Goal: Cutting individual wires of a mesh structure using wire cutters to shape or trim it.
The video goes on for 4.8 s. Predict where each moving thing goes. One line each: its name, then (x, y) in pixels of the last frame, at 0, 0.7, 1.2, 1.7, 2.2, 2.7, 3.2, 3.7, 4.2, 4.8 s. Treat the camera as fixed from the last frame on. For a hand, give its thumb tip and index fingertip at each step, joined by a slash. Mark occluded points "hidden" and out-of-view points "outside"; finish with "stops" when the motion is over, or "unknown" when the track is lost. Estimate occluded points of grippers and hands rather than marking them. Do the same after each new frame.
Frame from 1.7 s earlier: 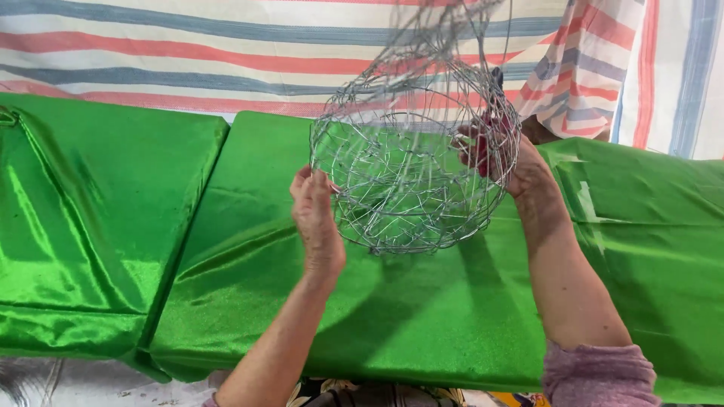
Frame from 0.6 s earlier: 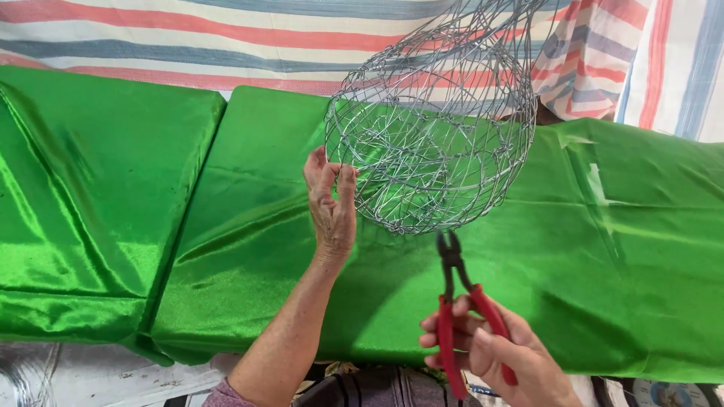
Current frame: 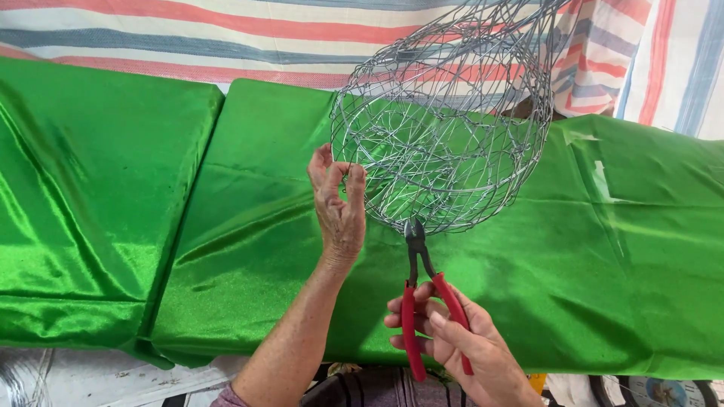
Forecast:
red-handled wire cutters: (424, 284) (464, 285) (462, 271) (462, 261) (461, 261) (462, 263) (460, 281) (455, 285) (453, 282) (449, 273)
left hand: (355, 169)/(361, 176) (388, 222)/(373, 208) (415, 228)/(393, 213) (417, 227)/(388, 223) (415, 225)/(384, 227) (413, 229)/(386, 218) (386, 225)/(377, 214) (408, 182)/(378, 138) (430, 174)/(396, 105) (435, 162)/(398, 142)
right hand: (432, 314)/(412, 299) (485, 310)/(461, 300) (486, 293)/(461, 283) (484, 281)/(472, 279) (481, 278)/(456, 252) (484, 286)/(454, 267) (480, 308)/(456, 293) (476, 317)/(450, 297) (472, 311)/(447, 293) (467, 299)/(444, 284)

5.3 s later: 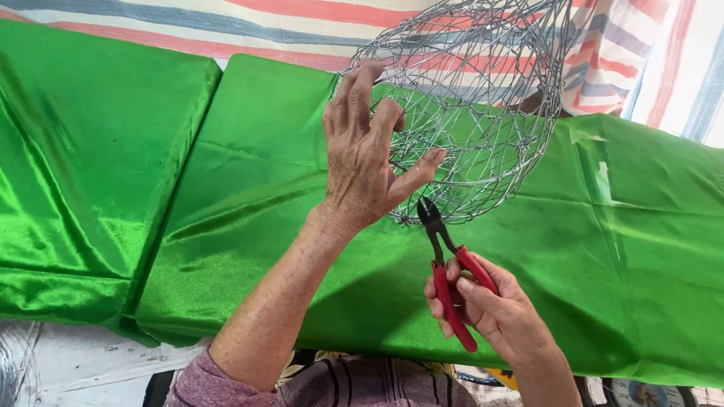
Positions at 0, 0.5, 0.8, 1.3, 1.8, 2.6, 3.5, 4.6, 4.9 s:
silver wire mesh basket: (450, 113) (453, 112) (454, 113) (451, 114) (450, 114) (450, 113) (447, 105) (431, 107) (436, 111)
red-handled wire cutters: (450, 261) (447, 284) (437, 278) (422, 268) (421, 270) (428, 284) (556, 168) (589, 172) (495, 277)
left hand: (437, 147)/(398, 131) (437, 145)/(400, 127) (440, 146)/(401, 129) (438, 152)/(400, 134) (437, 155)/(398, 138) (435, 162)/(401, 134) (340, 48)/(357, 79) (333, 136)/(324, 125) (384, 156)/(352, 109)
right hand: (457, 284)/(450, 280) (463, 311)/(440, 297) (450, 304)/(427, 287) (435, 289)/(414, 277) (432, 297)/(415, 286) (435, 312)/(423, 307) (543, 173)/(550, 163) (572, 191)/(576, 175) (497, 309)/(479, 297)

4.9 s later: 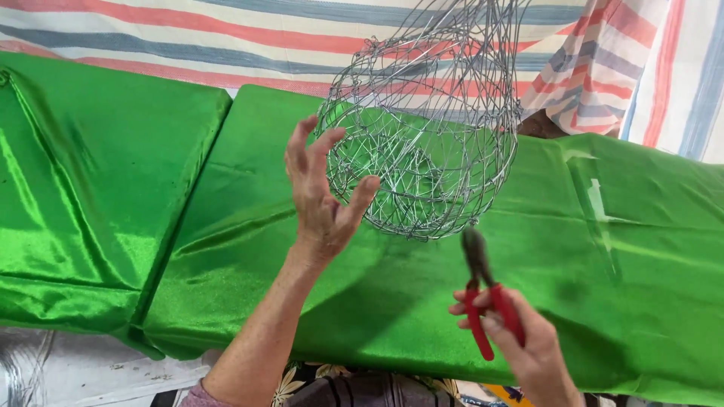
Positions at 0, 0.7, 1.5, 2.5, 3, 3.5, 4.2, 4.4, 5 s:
red-handled wire cutters: (484, 289) (443, 300) (414, 294) (437, 286) (462, 297) (478, 265) (475, 257) (475, 256) (469, 271)
left hand: (372, 174)/(344, 133) (414, 173)/(380, 141) (421, 189)/(383, 140) (418, 191)/(380, 143) (415, 188)/(376, 137) (396, 229)/(369, 205) (403, 244)/(387, 229) (416, 241)/(356, 196) (417, 230)/(358, 186)
right hand: (487, 321)/(469, 309) (450, 325)/(432, 313) (424, 319)/(406, 307) (451, 303)/(432, 301) (469, 328)/(450, 302) (481, 300)/(473, 268) (481, 287)/(475, 251) (481, 284)/(475, 247) (489, 293)/(465, 286)

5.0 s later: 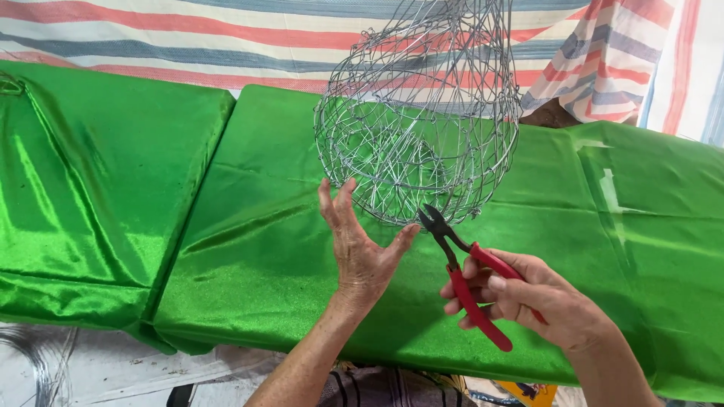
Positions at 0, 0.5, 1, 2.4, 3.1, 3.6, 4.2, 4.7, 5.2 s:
silver wire mesh basket: (419, 124) (419, 125) (419, 125) (409, 123) (419, 123) (419, 116) (430, 110) (422, 136) (425, 133)
red-handled wire cutters: (466, 263) (458, 260) (464, 253) (447, 257) (476, 287) (568, 175) (556, 133) (527, 116) (572, 252)
left hand: (415, 224)/(354, 181) (409, 226)/(356, 186) (390, 234)/(345, 204) (408, 230)/(404, 234) (396, 240)/(393, 219) (276, 77)/(291, 83) (312, 81)/(319, 84) (331, 169)/(325, 164) (357, 202)/(333, 177)
right hand: (487, 285)/(463, 278) (484, 274)/(462, 273) (484, 264)/(473, 268) (453, 280)/(450, 273) (489, 316)/(478, 310) (554, 192)/(558, 180) (541, 146)/(548, 130) (515, 119)/(522, 112) (567, 288)/(549, 280)

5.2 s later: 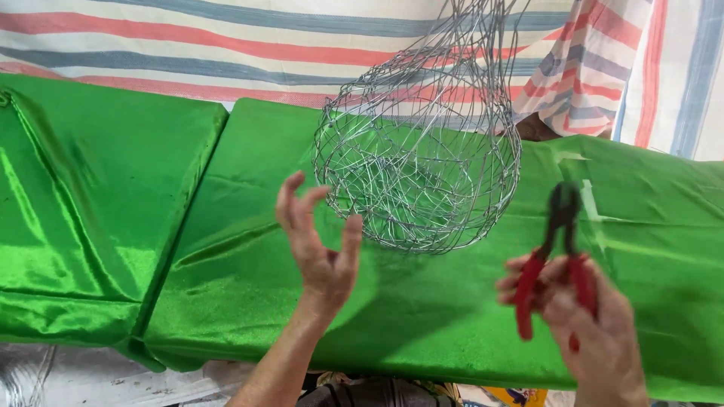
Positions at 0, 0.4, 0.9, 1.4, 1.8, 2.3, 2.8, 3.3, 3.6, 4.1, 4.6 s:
red-handled wire cutters: (558, 258) (470, 294) (454, 290) (457, 274) (452, 276) (441, 298) (412, 274) (395, 268) (404, 267) (400, 270) (446, 321)
left hand: (353, 213)/(330, 189) (400, 215)/(382, 186) (395, 219)/(374, 196) (413, 221)/(392, 209) (410, 226)/(392, 220) (377, 213)/(367, 202) (386, 218)/(377, 210) (384, 220)/(371, 214) (386, 217)/(370, 216) (385, 219)/(370, 224) (355, 213)/(346, 193)
right hand: (554, 292)/(537, 285) (488, 324)/(463, 314) (475, 315)/(448, 305) (482, 297)/(455, 283) (468, 298)/(453, 291) (459, 324)/(446, 326) (436, 296)/(412, 284) (408, 290)/(396, 285) (414, 285)/(390, 271) (402, 285)/(388, 285) (450, 351)/(443, 350)

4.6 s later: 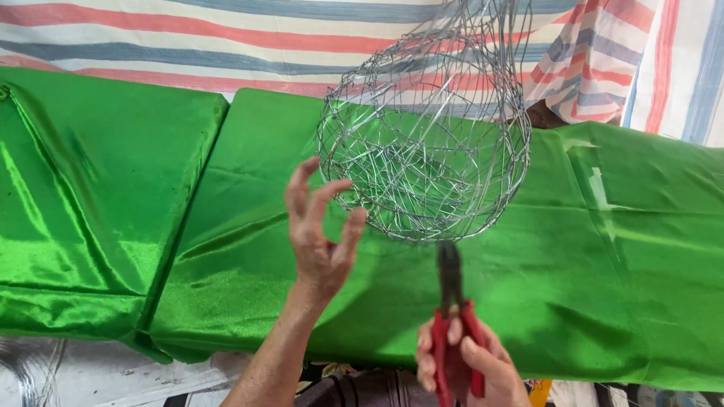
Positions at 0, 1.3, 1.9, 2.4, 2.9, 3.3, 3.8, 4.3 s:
red-handled wire cutters: (454, 314) (500, 274) (497, 274) (481, 315) (460, 302) (457, 297) (453, 299) (460, 302)
left hand: (360, 206)/(351, 185) (322, 191)/(335, 185) (322, 189)/(335, 185) (312, 212)/(287, 172) (426, 168)/(393, 119) (442, 166)/(408, 130) (428, 163)/(404, 141) (429, 165)/(404, 142)
right hand: (458, 345)/(451, 344) (492, 294)/(487, 286) (487, 291)/(484, 283) (468, 340)/(458, 322) (450, 328)/(451, 299) (447, 323)/(452, 295) (441, 326)/(446, 296) (449, 334)/(450, 300)

